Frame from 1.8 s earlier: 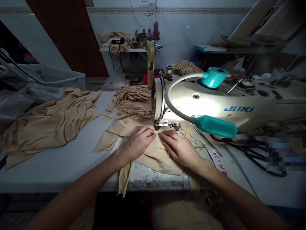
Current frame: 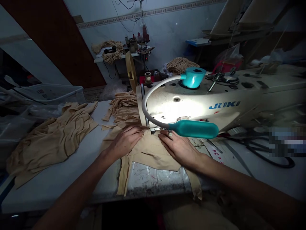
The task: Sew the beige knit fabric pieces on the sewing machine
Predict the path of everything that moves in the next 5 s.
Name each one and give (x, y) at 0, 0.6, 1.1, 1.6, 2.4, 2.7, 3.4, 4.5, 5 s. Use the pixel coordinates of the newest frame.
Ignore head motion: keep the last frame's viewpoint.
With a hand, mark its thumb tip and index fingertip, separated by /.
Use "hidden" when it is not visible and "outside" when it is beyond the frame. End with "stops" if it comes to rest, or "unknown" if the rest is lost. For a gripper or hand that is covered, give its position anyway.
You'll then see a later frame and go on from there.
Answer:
beige knit garment piece: (147, 148) (157, 153) (158, 154) (153, 161) (148, 165) (148, 167) (150, 176) (154, 169) (158, 163)
left hand: (141, 136)/(146, 132) (160, 161)/(157, 142) (165, 163)/(159, 144) (131, 171)/(148, 163) (142, 201)/(146, 199) (129, 184)/(135, 173) outside (135, 176)/(133, 170) (150, 182)/(156, 173)
right hand: (165, 142)/(157, 133) (162, 131)/(160, 131) (163, 133)/(160, 131) (185, 201)/(186, 214) (173, 179)/(176, 178) (164, 193)/(161, 185) (163, 208)/(162, 210) (161, 209)/(164, 205) (166, 203)/(164, 209)

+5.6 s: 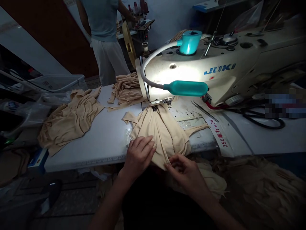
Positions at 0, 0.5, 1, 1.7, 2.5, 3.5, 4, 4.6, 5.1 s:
left hand: (154, 148)/(156, 144) (159, 151)/(162, 149) (159, 148)/(162, 143) (160, 154)/(163, 149) (155, 150)/(156, 147) (151, 152)/(157, 144) (161, 158)/(166, 149) (157, 148)/(160, 139) (156, 140)/(159, 130)
right hand: (165, 164)/(169, 166) (166, 157)/(169, 167) (164, 156)/(169, 169) (166, 160)/(169, 173) (167, 160)/(169, 173) (166, 166)/(168, 177) (166, 168)/(170, 178) (172, 160)/(160, 146) (170, 153)/(161, 143)

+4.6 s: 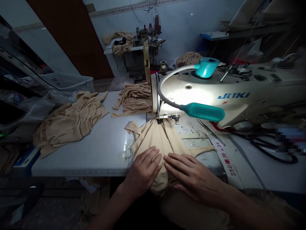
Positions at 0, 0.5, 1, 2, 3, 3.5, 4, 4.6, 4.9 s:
beige knit garment piece: (160, 146) (161, 146) (160, 147) (152, 142) (157, 141) (154, 143) (151, 141) (152, 146) (152, 145)
left hand: (159, 166)/(164, 156) (158, 156)/(163, 145) (158, 156)/(163, 145) (153, 130)/(158, 123) (148, 165)/(156, 162) (119, 158)/(123, 161) (166, 172)/(169, 161) (145, 147)/(144, 147) (146, 147)/(143, 151)
right hand: (175, 182)/(163, 164) (173, 174)/(164, 160) (170, 168)/(163, 153) (165, 139)/(160, 129) (170, 155)/(166, 153) (169, 157)/(167, 155) (170, 152)/(166, 149) (162, 134)/(159, 133) (159, 137)/(156, 135)

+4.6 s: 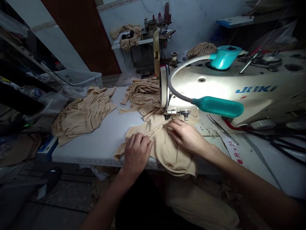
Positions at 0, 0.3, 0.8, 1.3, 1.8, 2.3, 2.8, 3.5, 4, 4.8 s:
beige knit garment piece: (159, 141) (159, 140) (157, 142) (158, 134) (159, 136) (160, 137) (159, 137) (161, 137) (161, 132) (164, 130)
left hand: (152, 141)/(150, 141) (153, 142)/(150, 145) (153, 144)/(147, 146) (158, 145)/(162, 147) (162, 156)/(170, 154) (165, 158)/(171, 158) (166, 161)/(171, 159) (165, 141)/(170, 134) (163, 137)/(169, 136) (159, 140)/(163, 140)
right hand: (169, 130)/(166, 129) (166, 132)/(163, 130) (163, 136)/(160, 133) (162, 164)/(156, 165) (175, 142)/(169, 141) (177, 151)/(170, 147) (177, 155)/(168, 147) (175, 159)/(167, 149) (172, 144)/(166, 134) (177, 164)/(169, 157)

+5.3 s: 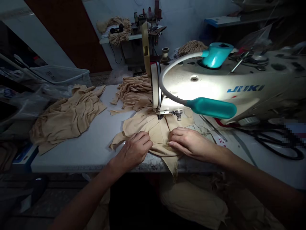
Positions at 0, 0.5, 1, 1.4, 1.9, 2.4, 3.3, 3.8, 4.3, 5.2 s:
beige knit garment piece: (154, 133) (155, 135) (156, 135) (155, 131) (155, 130) (154, 131) (154, 131) (153, 128) (153, 126) (155, 126)
left hand: (147, 144)/(149, 149) (155, 136)/(158, 131) (160, 130)/(159, 132) (157, 138)/(161, 137) (153, 140)/(160, 138) (155, 141)/(162, 141) (157, 148)/(161, 141) (158, 146)/(162, 139) (156, 134)/(161, 128) (154, 123)/(159, 116)
right hand: (169, 143)/(169, 146) (163, 129)/(160, 127) (165, 127)/(161, 125) (169, 150)/(167, 150) (165, 157)/(166, 150) (162, 159)/(162, 150) (162, 156)/(160, 140) (163, 154)/(161, 138) (163, 141)/(160, 127) (163, 134)/(162, 125)

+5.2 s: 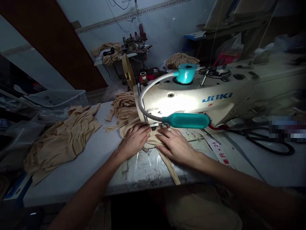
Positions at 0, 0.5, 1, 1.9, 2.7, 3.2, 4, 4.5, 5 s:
beige knit garment piece: (149, 138) (147, 134) (141, 144) (142, 148) (141, 150) (141, 151) (142, 150) (141, 151) (137, 147)
left hand: (148, 136)/(152, 128) (144, 123)/(148, 121) (139, 132)/(136, 135) (147, 148)/(153, 137) (149, 141)/(153, 140) (152, 144)/(156, 141) (153, 149)/(156, 148) (154, 143)/(156, 141) (154, 143)/(156, 138)
right hand: (157, 145)/(156, 136) (159, 145)/(155, 136) (173, 132)/(167, 132) (172, 135)/(161, 133) (162, 148)/(158, 145) (160, 150)/(156, 142) (159, 151)/(158, 139) (158, 147)/(157, 135) (214, 154)/(208, 151)

